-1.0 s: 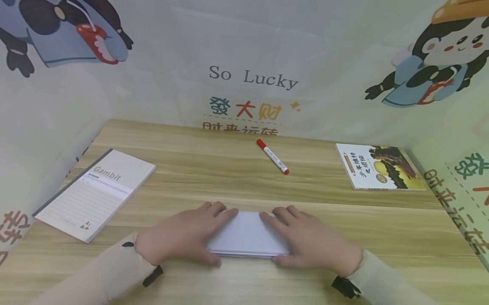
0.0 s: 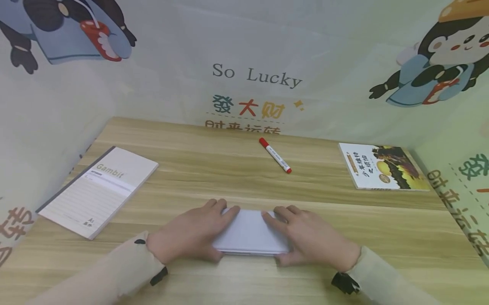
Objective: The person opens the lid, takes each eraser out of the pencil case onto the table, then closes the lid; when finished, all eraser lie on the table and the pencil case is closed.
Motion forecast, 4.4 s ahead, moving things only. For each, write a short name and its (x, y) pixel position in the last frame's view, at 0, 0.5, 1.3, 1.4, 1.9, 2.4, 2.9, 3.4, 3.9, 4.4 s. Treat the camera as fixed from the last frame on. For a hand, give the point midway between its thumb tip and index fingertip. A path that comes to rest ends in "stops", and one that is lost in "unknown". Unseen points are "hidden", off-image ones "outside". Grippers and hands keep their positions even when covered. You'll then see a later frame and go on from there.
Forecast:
white pencil case: (252, 232) (253, 233) (256, 232) (257, 232) (257, 231) (256, 228) (256, 218) stops
left hand: (224, 224) (225, 224) (220, 223) (218, 222) (214, 217) (212, 214) (215, 211) (211, 214) stops
right hand: (262, 228) (263, 229) (276, 231) (279, 231) (285, 222) (290, 204) (292, 185) (287, 181) stops

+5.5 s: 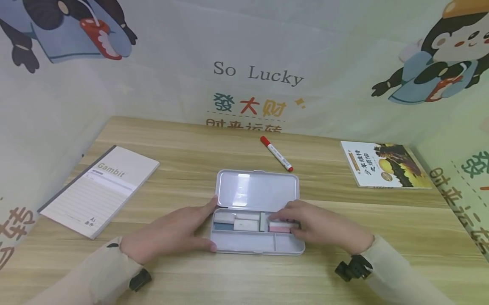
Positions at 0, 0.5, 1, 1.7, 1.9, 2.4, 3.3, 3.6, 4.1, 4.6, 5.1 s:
long white eraser: (283, 224) (280, 223) (297, 203) (320, 196) stops
dark pink eraser: (280, 230) (280, 230) (280, 230) (280, 230) (280, 230) (280, 230) (280, 230) (275, 229) (289, 219) (317, 204) (334, 201)
right hand: (273, 219) (271, 217) (286, 196) (310, 188) (310, 188) (307, 188) (269, 219) (265, 226) (271, 216) (306, 197) (323, 192)

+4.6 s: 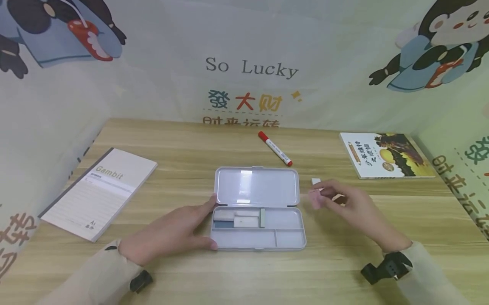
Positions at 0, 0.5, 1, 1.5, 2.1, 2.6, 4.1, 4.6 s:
dark pink eraser: (316, 198) (334, 194) stops
right hand: (305, 192) (323, 186) (324, 186) (323, 187) (314, 181) (262, 212) (253, 214) (259, 211)

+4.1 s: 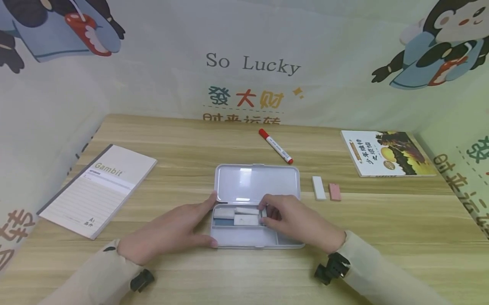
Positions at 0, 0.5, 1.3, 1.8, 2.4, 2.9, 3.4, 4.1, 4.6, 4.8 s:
small pale green eraser: (264, 214) (265, 215) (321, 197) (352, 193) stops
right hand: (253, 213) (259, 209) (313, 191) (341, 187) (342, 189) (342, 190) (341, 189) (299, 190) (258, 207) (248, 208)

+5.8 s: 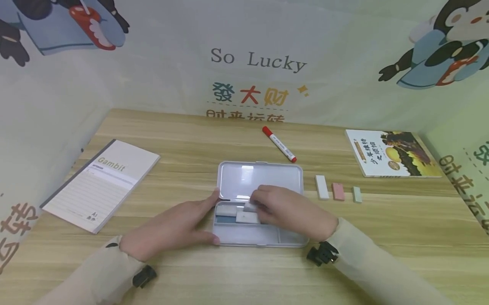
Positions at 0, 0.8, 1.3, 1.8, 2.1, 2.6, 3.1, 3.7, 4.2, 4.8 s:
white eraser with rounded corner: (251, 207) (299, 204) (347, 203) (375, 200) stops
right hand: (248, 205) (292, 197) (336, 193) (363, 192) (364, 191) (362, 190) (360, 189) (362, 185) (305, 184) (250, 207)

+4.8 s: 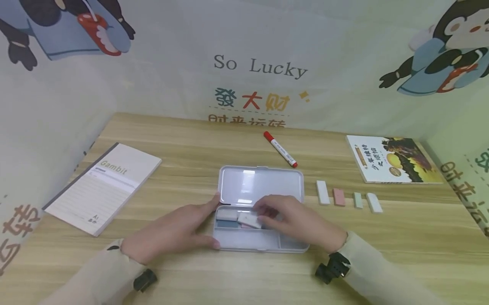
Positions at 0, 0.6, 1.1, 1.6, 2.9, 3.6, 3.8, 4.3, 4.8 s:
wide white eraser with a mark: (250, 220) (250, 217) (280, 211) (323, 220) (330, 224) stops
right hand: (251, 211) (242, 209) (271, 203) (313, 211) (317, 216) (301, 204) (280, 207) (250, 215) (243, 216)

